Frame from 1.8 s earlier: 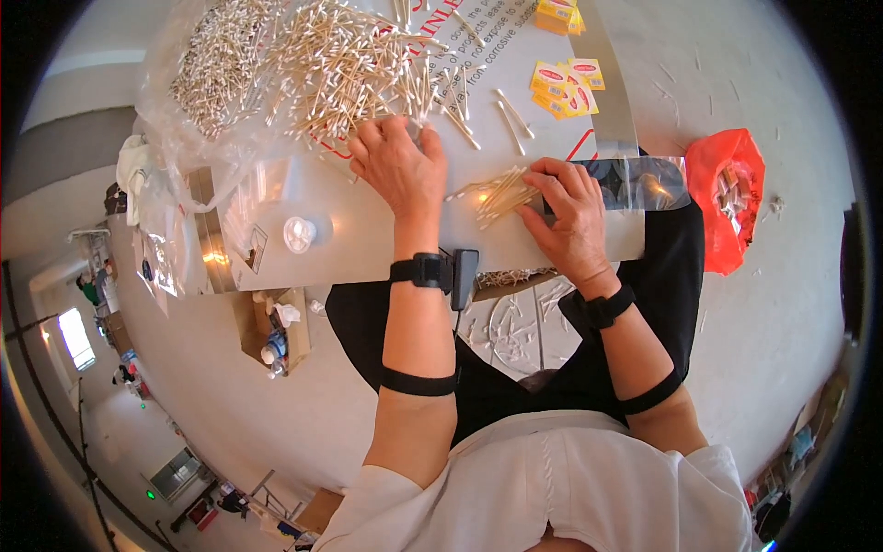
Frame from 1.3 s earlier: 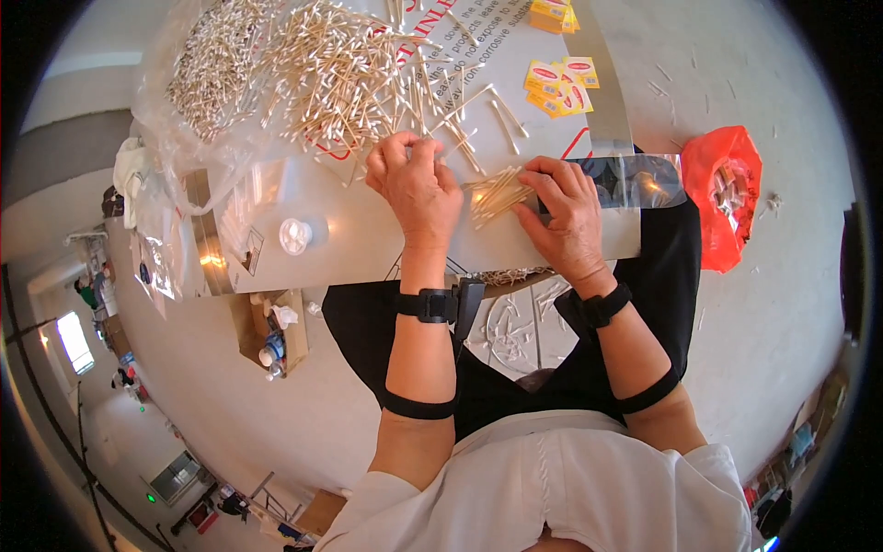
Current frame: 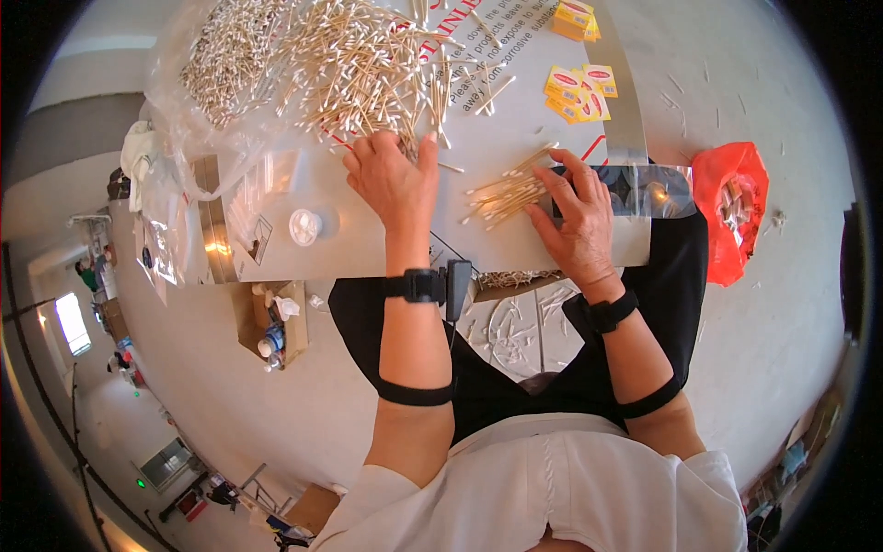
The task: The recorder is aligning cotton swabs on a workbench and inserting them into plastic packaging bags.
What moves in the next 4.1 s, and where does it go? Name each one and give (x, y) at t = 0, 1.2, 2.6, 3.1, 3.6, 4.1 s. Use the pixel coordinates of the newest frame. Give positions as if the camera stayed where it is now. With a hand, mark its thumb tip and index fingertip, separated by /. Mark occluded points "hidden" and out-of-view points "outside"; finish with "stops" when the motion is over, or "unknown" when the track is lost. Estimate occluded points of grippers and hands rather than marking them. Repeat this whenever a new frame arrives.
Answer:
left hand: (413, 142)/(395, 142) (429, 132)/(425, 133) (438, 232)/(437, 224) (433, 158)/(433, 151) (500, 156)/(496, 150) (471, 145)/(466, 134)

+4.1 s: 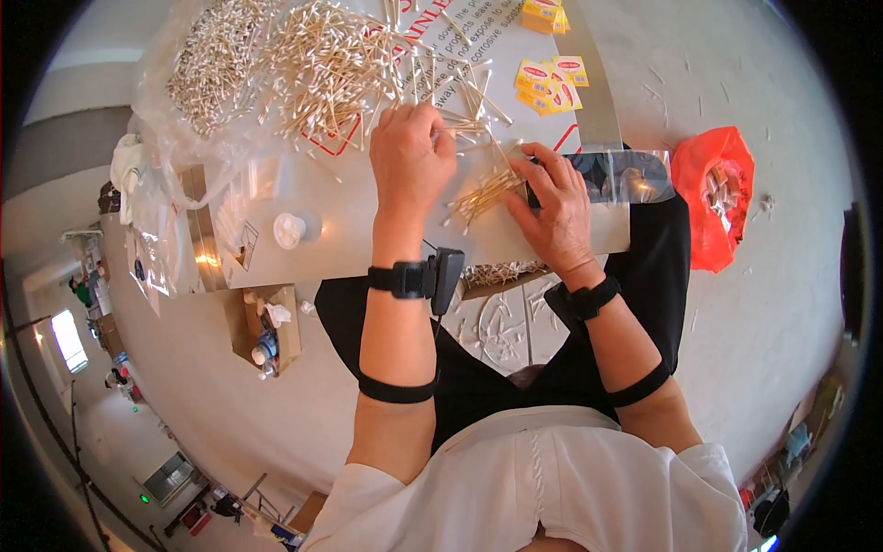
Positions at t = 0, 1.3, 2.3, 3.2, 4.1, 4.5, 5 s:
bundle of wooden cotton swabs: (488, 190) (485, 177) (497, 174) (499, 166) (485, 162) stops
left hand: (448, 142)/(442, 132) (483, 196)/(457, 149) (492, 196)/(471, 141) (545, 231)/(502, 167) (427, 203)/(421, 197) (493, 219)/(472, 175) (522, 230)/(497, 175)
right hand: (514, 199)/(518, 165) (498, 192)/(495, 151) (526, 189)/(521, 135) (565, 150)/(546, 124) (570, 142)/(550, 127) (571, 145)/(548, 125) (557, 148)/(545, 138)

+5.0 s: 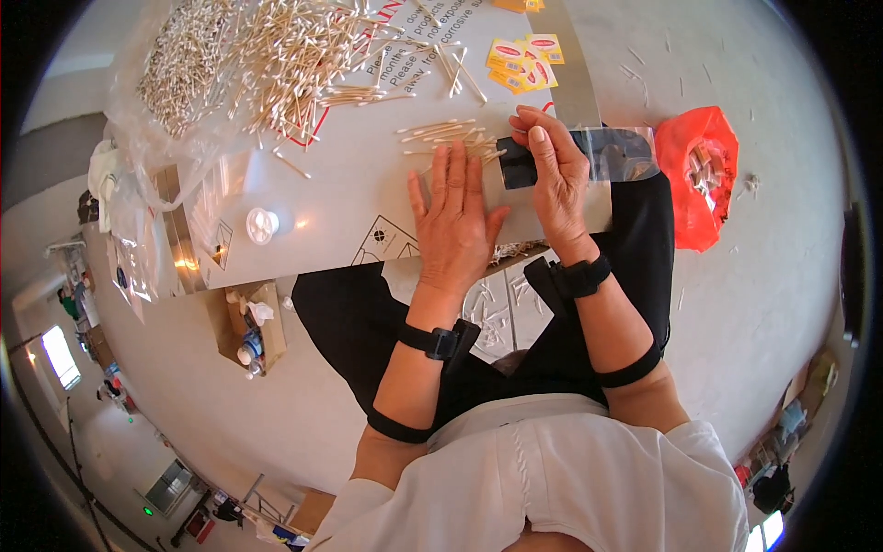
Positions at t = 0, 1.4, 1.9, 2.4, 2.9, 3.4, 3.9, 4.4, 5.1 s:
bundle of wooden cotton swabs: (458, 145) (470, 148) (471, 153) (470, 153) (473, 159) stops
left hand: (500, 212)/(471, 157) (499, 165)/(448, 110) (430, 134)/(403, 101) (425, 105)/(418, 81) (441, 139)/(446, 131) (471, 165)/(463, 133) (523, 203)/(475, 137) (464, 200)/(462, 179) (407, 151)/(380, 122)
right hand: (533, 127)/(519, 117) (537, 130)/(515, 107) (517, 121)/(497, 97) (505, 97)/(489, 79) (542, 104)/(515, 86) (544, 122)/(515, 102) (557, 139)/(530, 113) (551, 144)/(530, 120) (530, 145)/(517, 115)

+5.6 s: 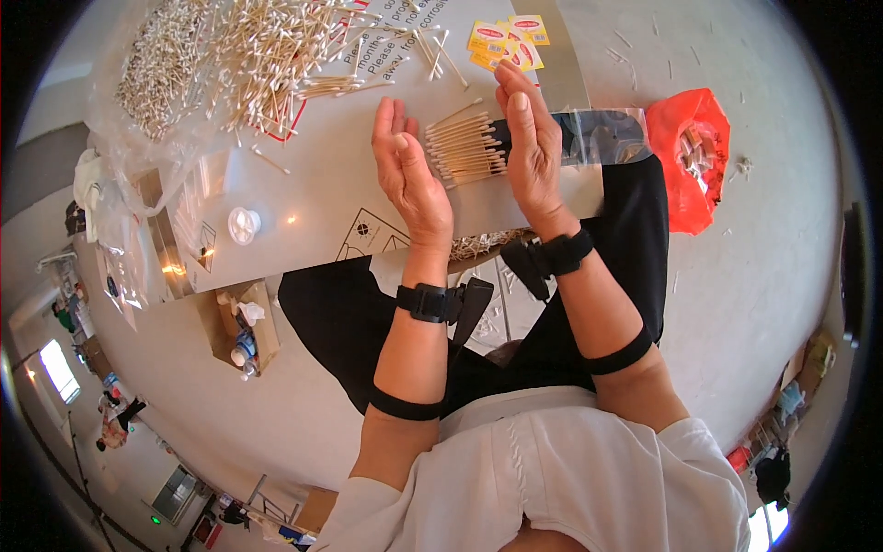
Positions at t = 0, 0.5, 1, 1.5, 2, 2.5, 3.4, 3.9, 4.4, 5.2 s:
bundle of wooden cotton swabs: (464, 148) (461, 150) (459, 144) (460, 136) (457, 139) (456, 135) (454, 135) stops
right hand: (517, 94)/(502, 71) (497, 107)/(485, 87) (541, 96)/(509, 80) (554, 126)/(522, 105) (499, 90)/(479, 67) (541, 158)/(529, 155) (508, 182)/(512, 179) (509, 177)/(511, 175) (506, 180)/(510, 180) (511, 175)/(512, 173)

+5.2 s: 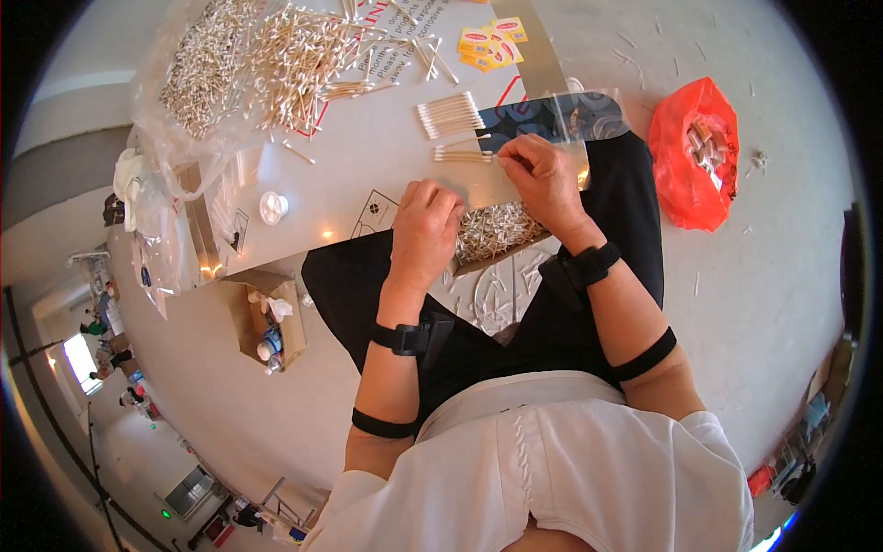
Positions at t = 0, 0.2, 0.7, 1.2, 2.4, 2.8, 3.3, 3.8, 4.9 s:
bundle of wooden cotton swabs: (451, 121) (453, 123) (451, 124) (461, 122) (486, 123) (471, 128) (500, 124) (502, 125) (477, 127)
left hand: (459, 210)/(457, 202) (465, 185)/(468, 172) (427, 132)/(405, 106) (414, 95)/(415, 75) (470, 148)/(439, 113) (502, 167)/(463, 111) (540, 154)/(484, 97) (541, 155)/(482, 98) (513, 164)/(460, 106)
right hand: (506, 159)/(507, 157) (508, 158)/(510, 156) (511, 135)/(509, 128) (486, 81)/(476, 67) (555, 109)/(545, 104) (519, 134)/(516, 129) (563, 116)/(559, 115) (566, 119)/(562, 118) (534, 134)/(532, 130)

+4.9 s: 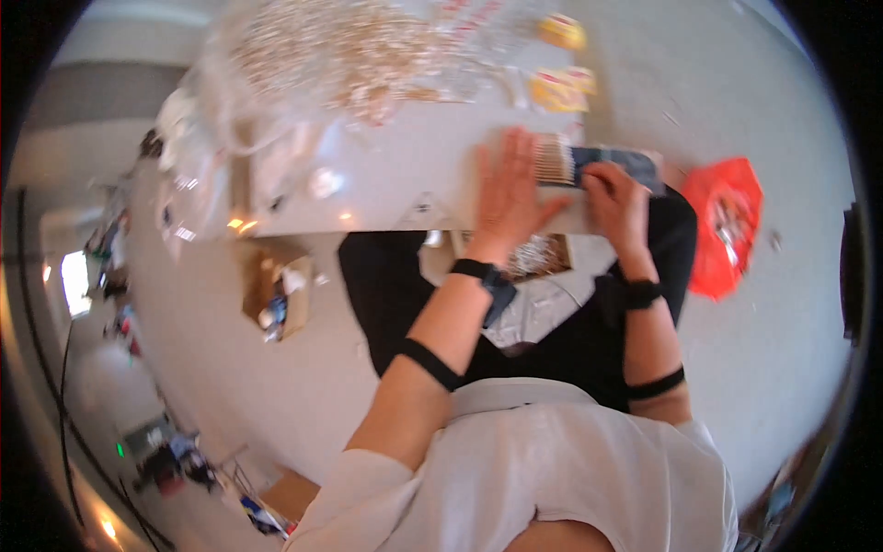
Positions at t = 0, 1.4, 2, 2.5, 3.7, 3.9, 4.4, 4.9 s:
bundle of wooden cotton swabs: (541, 159) (557, 161) stops
single wooden cotton swab: hidden hidden hidden hidden (560, 138) (559, 138) (553, 122) (553, 122)
right hand: (590, 178)/(589, 174) (583, 182)/(583, 174) (583, 173)/(580, 161) (581, 173)/(579, 163) (580, 162)/(575, 148) (578, 153)/(575, 149) (583, 189)/(581, 150) (584, 182)/(583, 152)

